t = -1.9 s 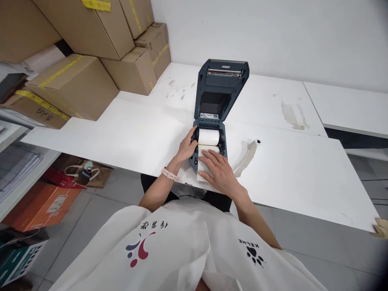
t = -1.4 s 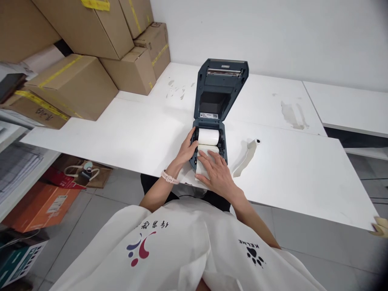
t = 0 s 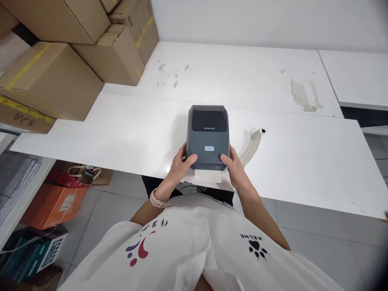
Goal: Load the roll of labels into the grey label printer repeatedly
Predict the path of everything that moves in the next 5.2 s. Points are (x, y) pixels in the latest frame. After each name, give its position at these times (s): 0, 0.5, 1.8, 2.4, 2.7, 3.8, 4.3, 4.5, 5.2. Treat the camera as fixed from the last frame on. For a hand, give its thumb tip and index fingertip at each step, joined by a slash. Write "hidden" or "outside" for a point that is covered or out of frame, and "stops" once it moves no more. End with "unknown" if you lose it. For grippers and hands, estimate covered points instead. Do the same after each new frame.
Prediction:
grey label printer: (208, 137) (208, 138) (208, 138) (209, 124) (209, 120) (208, 121) (207, 118) stops
large white label roll: (206, 132) (206, 132) (206, 132) (206, 132) (206, 132) (276, 126) (245, 123) stops
small white label roll: (261, 133) (261, 133) (261, 133) (261, 133) (261, 133) (261, 133) (261, 133) (261, 133) (255, 137)
left hand: (196, 153)/(191, 140) (196, 168)/(193, 175) (202, 165)/(185, 138) (195, 126)/(186, 102) (193, 139)/(189, 119) (203, 136)/(190, 104) (197, 138)/(189, 102) (195, 138)/(189, 101) (191, 137)/(189, 112)

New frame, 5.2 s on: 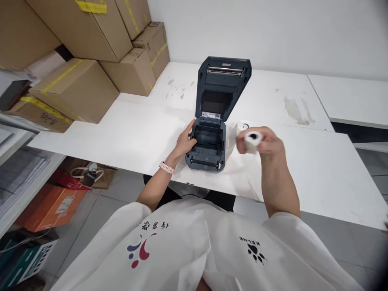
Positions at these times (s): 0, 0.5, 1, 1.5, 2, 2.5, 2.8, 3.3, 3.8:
grey label printer: (211, 124) (211, 125) (211, 124) (211, 124) (211, 124) (211, 124) (211, 125) (210, 143) (210, 143)
small white label roll: (252, 141) (206, 138) (207, 140) stops
left hand: (196, 142)/(195, 119) (195, 141)/(194, 123) (199, 141)/(195, 125) (201, 141)/(195, 126) (201, 140)/(196, 126) (206, 168)/(188, 147) (203, 170)/(188, 148) (196, 147)/(188, 136) (202, 154)/(198, 144)
right hand: (252, 146)/(232, 139) (204, 141)/(201, 136) (203, 178)/(202, 157) (207, 169)/(202, 162) (196, 176)/(199, 161) (238, 140)/(236, 131) (270, 65)/(236, 65) (219, 152)/(231, 137) (218, 155)/(223, 142)

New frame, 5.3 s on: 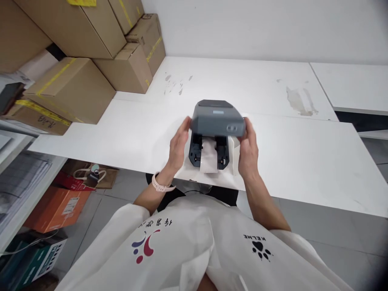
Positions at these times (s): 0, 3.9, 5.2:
grey label printer: (213, 133) (211, 117) (211, 120)
left hand: (185, 130)/(189, 115) (198, 137)/(196, 120) (204, 153)/(190, 135)
right hand: (241, 139)/(245, 116) (204, 140)/(202, 126) (225, 135)/(220, 122)

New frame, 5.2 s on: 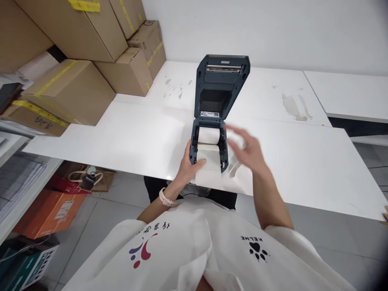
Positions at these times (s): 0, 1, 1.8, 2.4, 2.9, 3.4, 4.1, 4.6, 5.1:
grey label printer: (211, 123) (210, 141) (210, 142) (211, 141) (211, 141) (212, 141) (210, 124) (209, 118) (210, 124)
large white label roll: (209, 136) (209, 136) (209, 136) (209, 136) (209, 136) (209, 136) (209, 136) (214, 131) (246, 117)
left hand: (204, 155)/(189, 138) (200, 151)/(193, 138) (201, 172)/(195, 183) (184, 160)/(185, 169) (192, 158)/(190, 143) (186, 152)/(189, 135) (195, 141)/(193, 132) stops
right hand: (225, 139)/(220, 125) (220, 152)/(227, 137) (219, 155)/(225, 140) (210, 161)/(208, 143) (230, 159)/(233, 144) (238, 155)/(235, 139) (211, 105)/(212, 84) (217, 144)/(203, 117) (240, 125)/(243, 109)

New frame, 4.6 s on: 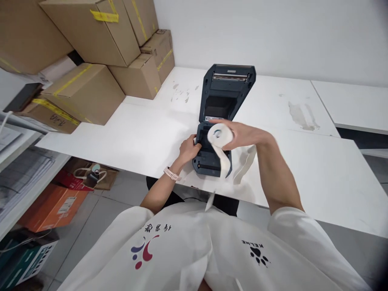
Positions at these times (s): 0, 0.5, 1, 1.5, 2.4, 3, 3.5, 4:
large white label roll: (219, 136) (252, 124) (248, 126) stops
small white label roll: (258, 147) (258, 147) (256, 149) (211, 137) (209, 143) stops
left hand: (198, 145)/(198, 136) (197, 145)/(198, 137) (198, 145)/(198, 136) (198, 145)/(198, 137) (203, 144)/(199, 136) (205, 143)/(199, 136) (207, 157)/(193, 142) (196, 165)/(190, 152)
right hand: (222, 149)/(208, 123) (245, 132)/(248, 116) (253, 156)/(249, 147) (207, 140)/(197, 130) (198, 180)/(201, 161) (208, 177)/(203, 163) (211, 180)/(208, 167) (276, 75)/(236, 81)

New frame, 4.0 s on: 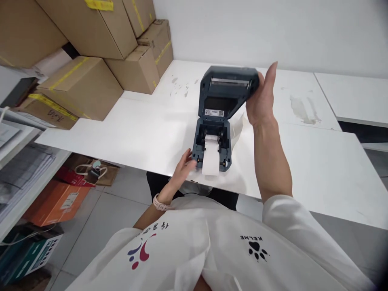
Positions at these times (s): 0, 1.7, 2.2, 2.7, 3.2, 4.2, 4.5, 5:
grey label printer: (215, 124) (213, 141) (214, 139) (215, 137) (214, 122) (213, 123) (213, 123) (213, 120)
small white label roll: (212, 139) (212, 139) (212, 139) (212, 139) (212, 139) (270, 143) (262, 139) (258, 137)
left hand: (196, 159)/(189, 146) (212, 169)/(211, 180) (196, 169)/(191, 179) (195, 154)/(194, 135) (206, 138)/(195, 122) (203, 136)/(195, 120) (202, 136)/(194, 121) unknown
right hand: (278, 63)/(237, 71) (224, 156)/(227, 141) (211, 159)/(213, 147) (235, 157)/(242, 139) (236, 93)/(259, 65) (265, 148)/(261, 140) (256, 143)/(257, 137) (246, 128)/(249, 114)

